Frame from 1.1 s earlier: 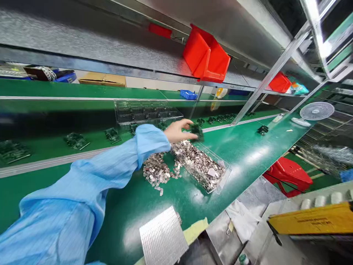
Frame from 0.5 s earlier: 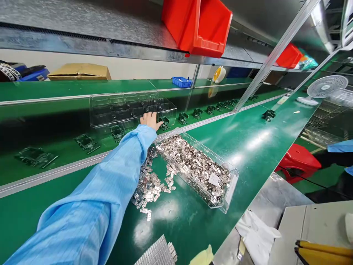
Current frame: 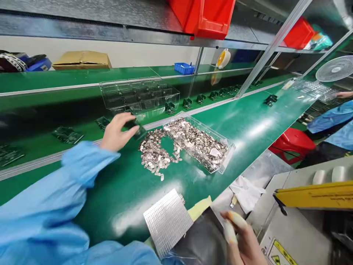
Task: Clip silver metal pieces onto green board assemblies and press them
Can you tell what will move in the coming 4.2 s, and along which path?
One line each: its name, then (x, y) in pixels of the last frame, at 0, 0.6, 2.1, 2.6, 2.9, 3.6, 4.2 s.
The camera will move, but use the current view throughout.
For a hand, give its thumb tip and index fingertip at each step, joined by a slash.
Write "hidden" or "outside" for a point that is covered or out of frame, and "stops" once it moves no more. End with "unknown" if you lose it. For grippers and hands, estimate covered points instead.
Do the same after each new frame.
green board assembly: (136, 127) (111, 186) (176, 217) (179, 222) (176, 221) (174, 234) (172, 206)
left hand: (138, 127)/(136, 118) (112, 200)/(101, 169) (178, 240)/(174, 203) (176, 239)/(177, 209) (173, 229)/(175, 209) (175, 241)/(175, 220) (180, 221)/(172, 202)
right hand: (224, 227)/(222, 212) (181, 158)/(179, 152) (189, 232)/(187, 229) (185, 234)/(182, 229) (183, 234)/(179, 227) (175, 241)/(185, 240) (202, 253)/(203, 244)

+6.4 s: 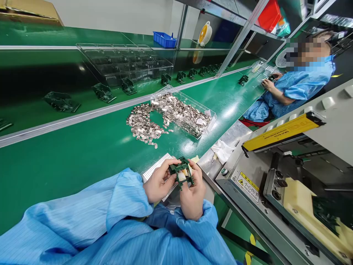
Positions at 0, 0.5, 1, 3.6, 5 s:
green board assembly: (181, 172) (191, 184) outside (158, 81) (158, 81)
green board assembly: (128, 87) (128, 87) hidden (137, 85) (165, 152)
left hand: (178, 176)/(181, 165) (193, 190)/(193, 176) outside (139, 98)/(135, 87) (176, 167)/(166, 150)
right hand: (181, 174)/(181, 170) (196, 202)/(207, 173) outside (200, 161)/(197, 154) (181, 173)/(178, 175)

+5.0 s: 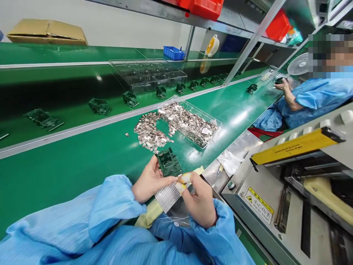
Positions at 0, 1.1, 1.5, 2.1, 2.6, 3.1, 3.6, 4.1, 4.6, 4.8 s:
green board assembly: (169, 163) (175, 180) (175, 182) (175, 190) (161, 175) (154, 171) (161, 167) (177, 172) stops
left hand: (180, 178)/(171, 159) (177, 187)/(178, 170) (173, 184)/(176, 173) (175, 196)/(176, 180) (166, 181)/(162, 168) (160, 177)/(154, 167) (166, 174)/(163, 163) (182, 176)/(176, 165) (179, 172)/(176, 162) (179, 174)/(176, 162)
right hand: (185, 184)/(181, 186) (181, 188)/(179, 184) (179, 186)/(178, 184) (176, 192)/(182, 192) (193, 194)/(195, 194) (179, 206)/(183, 197) (185, 198)/(179, 195) (181, 207)/(175, 212) (182, 208)/(180, 216) (183, 209)/(178, 206)

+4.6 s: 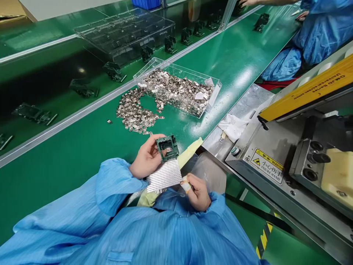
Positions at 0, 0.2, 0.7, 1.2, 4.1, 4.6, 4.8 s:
green board assembly: (168, 148) (168, 149) (167, 153) (172, 156) (139, 57) stops
green board assembly: (114, 71) (114, 71) (114, 71) (114, 71) hidden (102, 43) (88, 106)
left hand: (170, 149)/(166, 140) (171, 151)/(167, 139) (168, 155)/(167, 143) (167, 160)/(170, 147) (147, 56)/(135, 49) (119, 58)/(109, 47) (102, 110)/(98, 95)
right hand: (183, 183)/(183, 190) (186, 182)/(181, 180) (189, 169)/(184, 167) (175, 162)/(171, 158) unknown

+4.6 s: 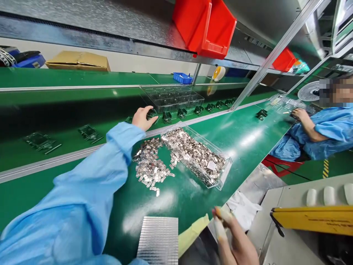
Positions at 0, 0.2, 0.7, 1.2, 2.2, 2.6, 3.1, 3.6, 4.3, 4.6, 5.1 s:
green board assembly: (151, 113) (118, 161) (100, 200) (101, 199) (102, 192) (100, 192) (158, 233) (166, 246) outside outside (179, 238)
ribbed sheet of silver metal pieces: (159, 241) (159, 241) (159, 241) (159, 241) (159, 241) (159, 241) (159, 241) (159, 241) (159, 241) (159, 241) (157, 255)
left hand: (156, 119)/(151, 110) (127, 161)/(129, 145) (106, 215)/(105, 178) (111, 210)/(109, 188) (110, 206)/(108, 185) (110, 205)/(108, 184) (158, 248)/(159, 218) (161, 250)/(165, 228) outside/(167, 244) outside/(170, 236) (177, 234)/(177, 212)

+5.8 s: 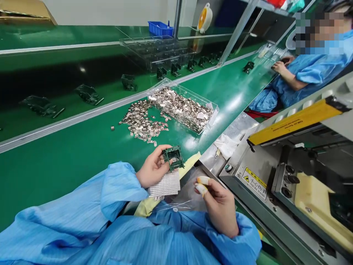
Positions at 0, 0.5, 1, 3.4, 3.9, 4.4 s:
green board assembly: (173, 158) (176, 161) (179, 170) (218, 149) (152, 72) hidden
left hand: (176, 162)/(173, 149) (174, 165)/(176, 153) (174, 172)/(178, 160) (206, 152)/(219, 134) (158, 74)/(149, 67) (137, 85)/(126, 71)
right hand: (196, 185)/(193, 184) (179, 167)/(176, 163) (177, 170)/(186, 162) unknown

